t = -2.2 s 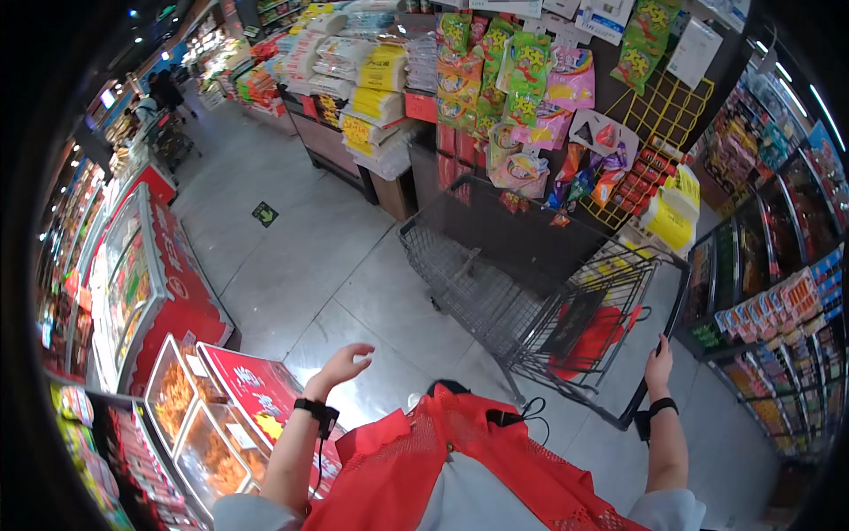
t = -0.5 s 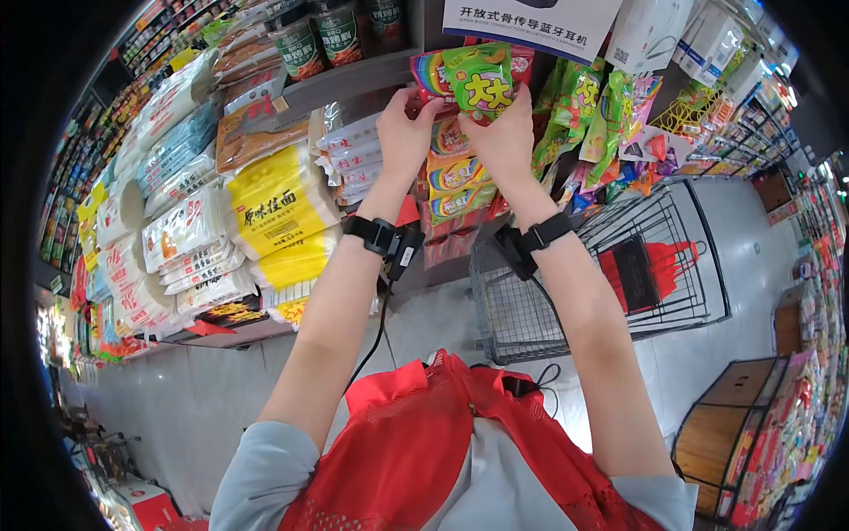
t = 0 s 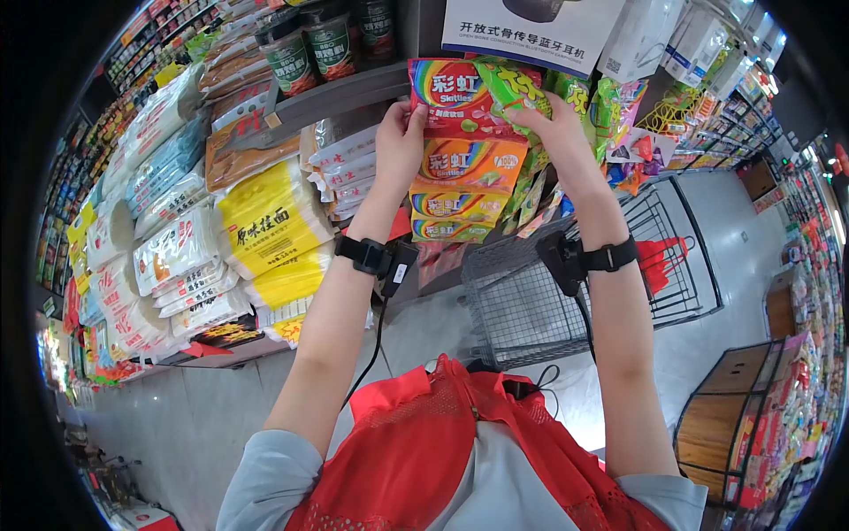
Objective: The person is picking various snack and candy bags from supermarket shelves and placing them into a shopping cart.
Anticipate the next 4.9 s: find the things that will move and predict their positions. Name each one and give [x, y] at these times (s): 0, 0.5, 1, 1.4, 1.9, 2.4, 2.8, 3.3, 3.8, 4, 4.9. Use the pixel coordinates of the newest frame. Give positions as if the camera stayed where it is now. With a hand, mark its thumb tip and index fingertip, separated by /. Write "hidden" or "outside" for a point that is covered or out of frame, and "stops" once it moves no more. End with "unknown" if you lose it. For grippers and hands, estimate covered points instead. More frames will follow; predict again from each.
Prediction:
green bubble gum bag: [515, 93] [518, 95] [552, 203] [578, 285] [584, 300] [582, 308] [590, 323] [634, 333] [653, 317] [659, 313] [626, 317]
multicolored strip of Skittles packs: [464, 149] [468, 153] [478, 151] [479, 157] [487, 152] [501, 285] [531, 288] [598, 314] [566, 274] [557, 273] [519, 299]
left hand: [422, 102]/[421, 105] [441, 111]/[434, 109] [437, 110]/[438, 110] [444, 106]/[445, 108] [474, 118]/[462, 109] [486, 267]/[481, 254] [511, 277]/[509, 260] [598, 303]/[598, 297] [564, 252]/[564, 251] [565, 264]/[562, 266] [513, 274]/[515, 269]
right hand: [506, 111]/[521, 92] [512, 118]/[542, 84] [558, 216]/[545, 187] [593, 303]/[565, 292] [587, 323]/[567, 300] [568, 327]/[566, 296] [565, 348]/[590, 294] [601, 344]/[640, 317] [630, 329]/[650, 308] [641, 327]/[653, 307] [616, 335]/[620, 319]

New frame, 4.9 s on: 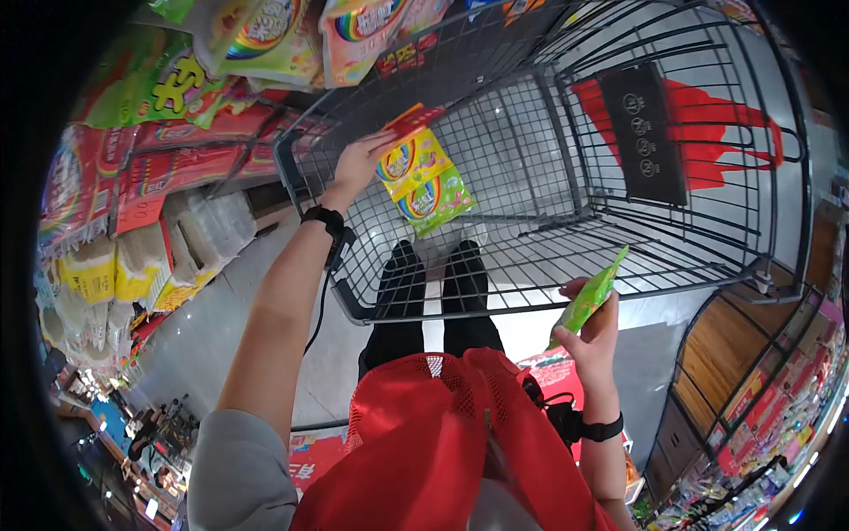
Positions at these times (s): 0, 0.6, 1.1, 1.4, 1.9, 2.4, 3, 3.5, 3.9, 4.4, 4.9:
green bubble gum bag: [590, 297] [549, 272] [543, 266] [541, 271] [534, 270] [521, 261] [505, 229] [405, 159] [377, 150] [371, 137] [374, 156]
multicolored strip of Skittles packs: [419, 173] [430, 185] [450, 193] [406, 142] [395, 153] [389, 151] stops
left hand: [383, 141]/[390, 130] [413, 165]/[409, 148] [433, 181]/[428, 170] [396, 152]/[392, 147] [366, 161]/[362, 161] [365, 162]/[360, 160] [396, 182]/[405, 161] [358, 184]/[358, 164] [334, 212]/[338, 190] [335, 204]/[344, 187] unknown
right hand: [554, 328]/[586, 278] [514, 303]/[546, 247] [509, 298]/[539, 244] [506, 305]/[539, 249] [499, 303]/[531, 248] [488, 296]/[523, 246] [475, 257]/[510, 226] [392, 179]/[423, 161] [380, 169]/[399, 138] [376, 173]/[374, 146] [495, 268]/[501, 249]

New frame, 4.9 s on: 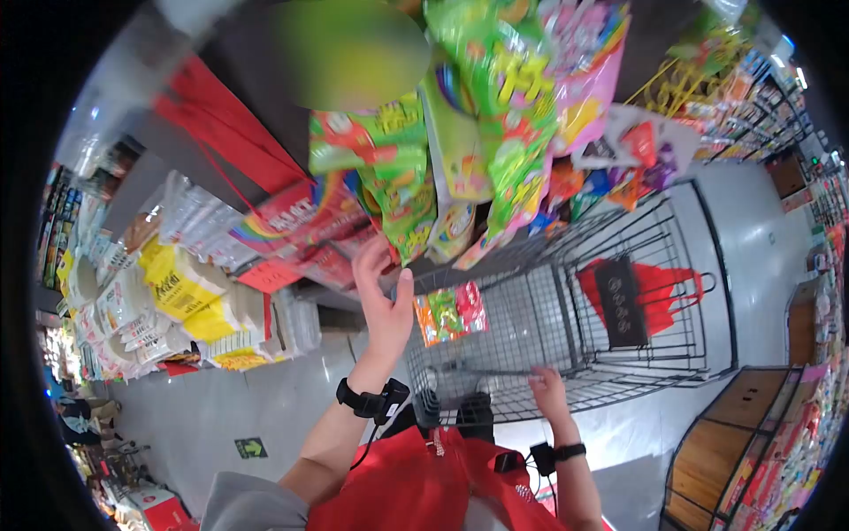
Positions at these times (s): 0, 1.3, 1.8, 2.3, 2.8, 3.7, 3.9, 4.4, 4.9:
green bubble gum bag: [405, 219] [504, 311] [485, 354] [500, 369] [493, 367] [420, 427] [436, 432] [432, 413] [445, 395]
strip of green bubble gum bags: [378, 153] [378, 153] [378, 153] [385, 153] [350, 187] [376, 321] [376, 327] [439, 414] [448, 376]
left hand: [401, 267]/[377, 234] [453, 347]/[455, 316] [371, 150]/[344, 124] [378, 121]/[351, 95] [320, 164]/[305, 136] [329, 284]/[341, 256] [328, 278]/[343, 259] [403, 364]/[392, 313] [444, 417]/[454, 371]
right hand: [531, 388]/[535, 378] [492, 343]/[511, 310] [475, 376]/[489, 351] [499, 390]/[510, 367] [490, 387]/[498, 365] [432, 452]/[437, 416] [446, 462]/[452, 427] [437, 448]/[448, 416] [448, 430]/[456, 394]

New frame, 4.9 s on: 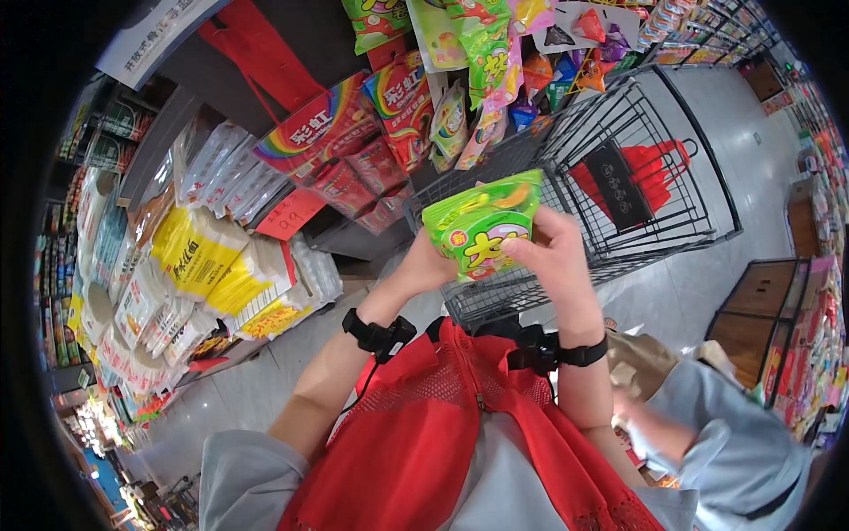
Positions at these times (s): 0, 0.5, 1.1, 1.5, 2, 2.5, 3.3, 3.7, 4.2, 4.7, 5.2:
green bubble gum bag: [484, 232] [481, 299] [479, 310] [475, 266] [496, 268] [521, 253] [469, 284] [466, 281] [473, 298] [476, 300] [460, 292]
strip of green bubble gum bags: [483, 206] [430, 210] [435, 222] [440, 216] [476, 252] [510, 242] [462, 273] [461, 271] [467, 289] [468, 291] [456, 285]
left hand: [487, 264]/[486, 213] [434, 212]/[441, 190] [448, 231]/[440, 206] [411, 242]/[445, 218] [475, 267]/[473, 254] [495, 239]/[508, 254] [466, 262]/[462, 265] [466, 259]/[456, 264] [467, 283]/[452, 285] [475, 291]/[476, 281] [478, 295]/[481, 292]
right hand: [499, 241]/[497, 208] [502, 306]/[488, 279] [503, 319]/[476, 292] [491, 268]/[474, 252] [504, 259]/[517, 247] [515, 228]/[508, 242] [459, 289]/[476, 271] [460, 290]/[469, 266] [474, 280]/[471, 267] [484, 265]/[486, 263] [457, 235]/[466, 228]

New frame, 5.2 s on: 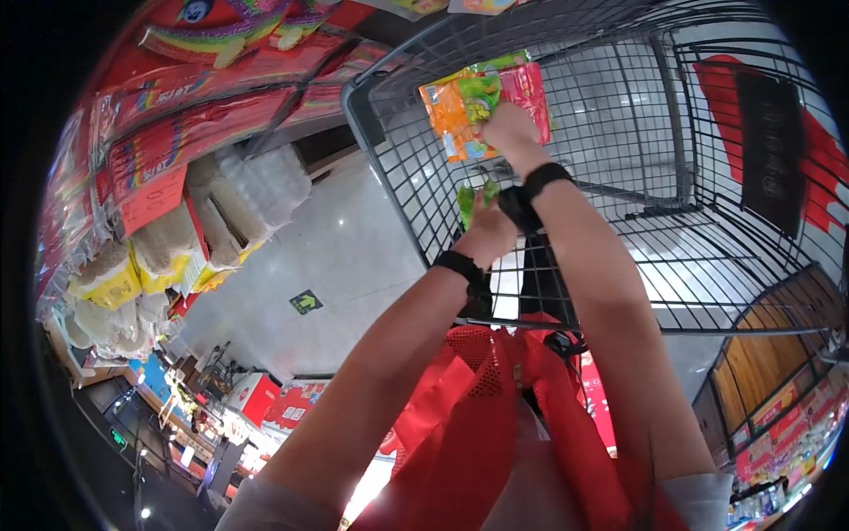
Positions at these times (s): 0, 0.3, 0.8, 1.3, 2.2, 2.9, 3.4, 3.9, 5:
green bubble gum bag: [480, 100] [539, 186] [524, 230] [526, 219] [547, 193] stops
green bubble gum bag: [478, 206] [493, 203] [502, 226] [501, 230] [504, 218] stops
strip of green bubble gum bags: [468, 204] [478, 202] [486, 221] [487, 232] [485, 220] stops
red Skittles bag: hidden hidden hidden hidden hidden hidden hidden [512, 321] outside
left hand: [501, 229]/[509, 219] [501, 231]/[510, 216] [499, 222]/[509, 204] [502, 215]/[519, 193] [125, 69]/[135, 57] unknown
right hand: [478, 123]/[498, 109] [543, 180]/[550, 180] [530, 218]/[531, 225] [537, 214]/[543, 215] [628, 290]/[624, 254] unknown

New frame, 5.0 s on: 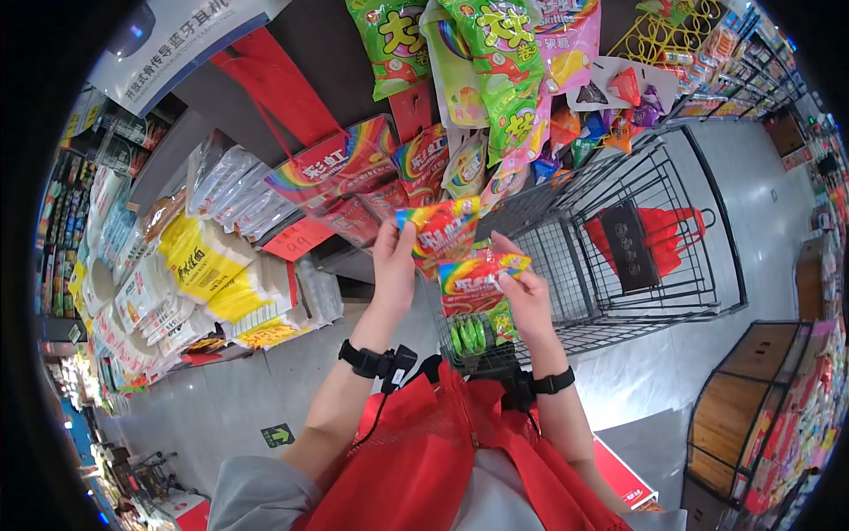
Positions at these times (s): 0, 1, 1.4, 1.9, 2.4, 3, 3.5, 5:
red Skittles bag: [478, 284] [540, 272] [536, 273] [520, 265] [561, 300] [563, 304] stops
red Skittles bag: [442, 231] [531, 237] [533, 264] [519, 261] [563, 298] [565, 301] [571, 304] [571, 304]
red Skittles bag: [423, 163] [423, 163] [423, 163] [423, 163] [423, 163] [423, 163] [423, 163] [512, 272]
left hand: [404, 218]/[411, 216] [453, 246]/[448, 231] [444, 271]/[442, 263] [456, 272]/[456, 266] [466, 270]/[466, 265] [469, 267]/[468, 262] [415, 211]/[400, 203] [407, 171]/[398, 161]
right hand: [497, 275]/[489, 265] [544, 277]/[552, 274] [540, 279]/[546, 280] [528, 276]/[531, 272] [551, 315]/[555, 312] [547, 304]/[547, 299] [523, 297]/[520, 282] [515, 277]/[513, 275]

